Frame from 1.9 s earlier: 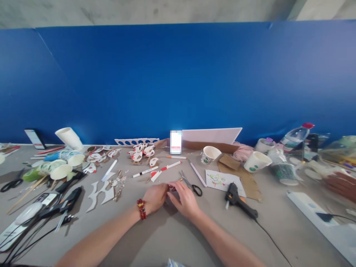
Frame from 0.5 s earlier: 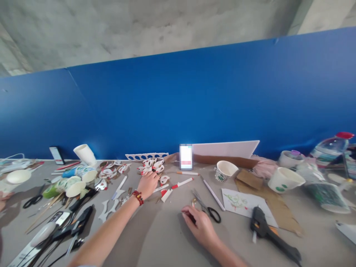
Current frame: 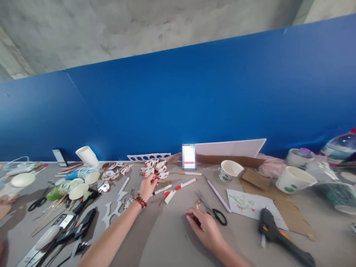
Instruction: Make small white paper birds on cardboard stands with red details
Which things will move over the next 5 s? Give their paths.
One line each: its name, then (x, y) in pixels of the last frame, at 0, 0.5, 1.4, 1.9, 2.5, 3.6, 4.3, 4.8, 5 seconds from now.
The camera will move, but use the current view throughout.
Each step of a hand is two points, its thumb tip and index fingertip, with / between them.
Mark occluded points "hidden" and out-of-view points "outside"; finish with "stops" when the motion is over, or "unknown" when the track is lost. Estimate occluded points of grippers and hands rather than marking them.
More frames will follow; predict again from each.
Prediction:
white foam board sheet: (229, 149) (229, 149) (229, 149) (229, 149) (231, 146) hidden (211, 258) outside (213, 266)
left hand: (156, 179)/(159, 179) (154, 180)/(157, 174) (157, 174)/(159, 172) (159, 181)/(160, 183) (166, 213)/(171, 209) (193, 233)/(195, 205) (168, 223)/(173, 206) (170, 224)/(170, 209) (164, 246)/(162, 218)
right hand: (190, 216)/(186, 218) (189, 216)/(187, 219) (190, 217)/(187, 219) (200, 200)/(196, 199) (236, 136)/(230, 137) unknown

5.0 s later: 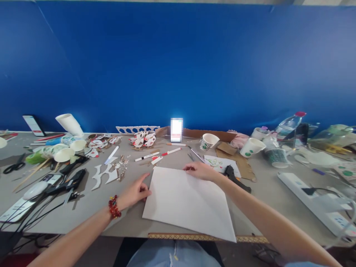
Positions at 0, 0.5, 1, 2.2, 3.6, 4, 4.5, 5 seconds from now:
white foam board sheet: (188, 200) (185, 200) (179, 194) (184, 142) (175, 194) (171, 190) (173, 178) (179, 175)
lavender craft knife: (197, 155) (197, 155) (197, 148) hidden (200, 148) stops
left hand: (152, 189)/(151, 173) (157, 222)/(167, 193) unknown
right hand: (188, 171)/(184, 172) (192, 167)/(186, 166) (197, 162)/(192, 158) (202, 141)/(204, 144) (199, 165)/(197, 167) (186, 182)/(185, 172) (184, 176)/(184, 166) (170, 183)/(168, 166)

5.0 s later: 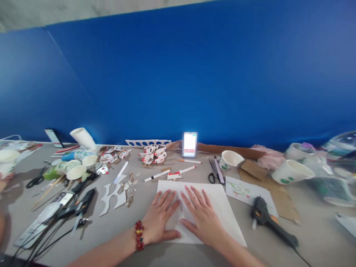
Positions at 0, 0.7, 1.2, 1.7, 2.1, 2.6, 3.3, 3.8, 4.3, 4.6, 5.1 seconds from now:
white foam strip with cut-out holes: (148, 142) (148, 142) (145, 140) (139, 172) (163, 226) (164, 233) (164, 230) (164, 228) stops
left hand: (179, 237)/(181, 201) (146, 150)/(149, 147) (140, 139)/(142, 139) (129, 168)/(129, 160) (153, 215)/(153, 205) (157, 219)/(161, 201) (158, 219)/(165, 203) (156, 217)/(162, 202) stops
right hand: (183, 218)/(181, 193) (176, 207)/(175, 189) (177, 207)/(175, 190) (178, 205)/(176, 189) (180, 214)/(176, 199) (177, 227)/(174, 207) stops

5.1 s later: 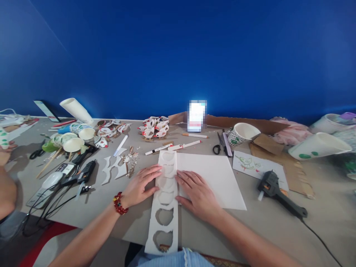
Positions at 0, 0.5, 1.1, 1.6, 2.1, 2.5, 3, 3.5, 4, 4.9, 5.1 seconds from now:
left hand: (158, 187)/(163, 173) (158, 188)/(164, 175) (158, 187)/(162, 171) (157, 188)/(162, 173) (156, 187)/(162, 174) (157, 187)/(162, 174) (157, 188)/(162, 175) (172, 187)/(174, 164) (173, 189)/(177, 164) stops

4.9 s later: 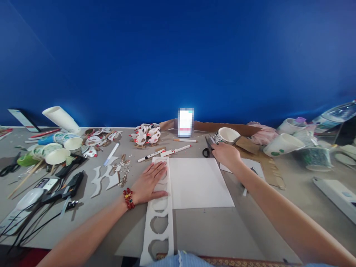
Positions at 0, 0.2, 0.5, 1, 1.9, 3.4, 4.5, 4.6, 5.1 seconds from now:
lavender craft knife: (214, 142) (215, 143) (199, 162) (180, 173) (173, 173) (170, 186) (168, 208) (168, 210) (167, 226)
right hand: (217, 150)/(215, 150) (219, 149)/(212, 147) (197, 176)/(194, 161) (179, 173)/(176, 170) (173, 176)/(171, 173) (171, 189)/(170, 182) (173, 215)/(171, 205) (173, 217)/(171, 207) (174, 236)/(170, 223)

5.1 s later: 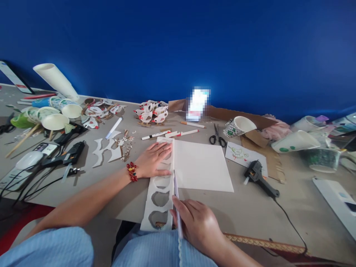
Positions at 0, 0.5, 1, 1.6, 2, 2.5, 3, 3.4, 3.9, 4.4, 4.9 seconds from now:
white foam strip with cut-out holes: (161, 181) (161, 181) (161, 181) (161, 181) (161, 181) (161, 166) (186, 140) (185, 132) (178, 131) (96, 77) (114, 86)
lavender craft knife: (177, 203) (181, 224) (186, 243) (238, 162) (221, 127) (272, 102) stops
left hand: (171, 174)/(174, 149) (171, 174)/(174, 149) (171, 174)/(174, 149) (170, 173)/(174, 149) (167, 164)/(173, 149) (160, 144)/(162, 122) (169, 124)/(160, 96) (150, 112)/(143, 86) (146, 117)/(147, 119) (44, 67)/(47, 73) (81, 78)/(82, 80)
right hand: (175, 210)/(172, 200) (177, 225)/(174, 214) (179, 237)/(176, 225) (225, 170)/(221, 157) (223, 139)/(215, 132) (200, 153)/(194, 149) (208, 142)/(200, 142) (211, 133)/(201, 133) (215, 136)/(202, 132) (236, 138)/(238, 121) (240, 151)/(241, 137)

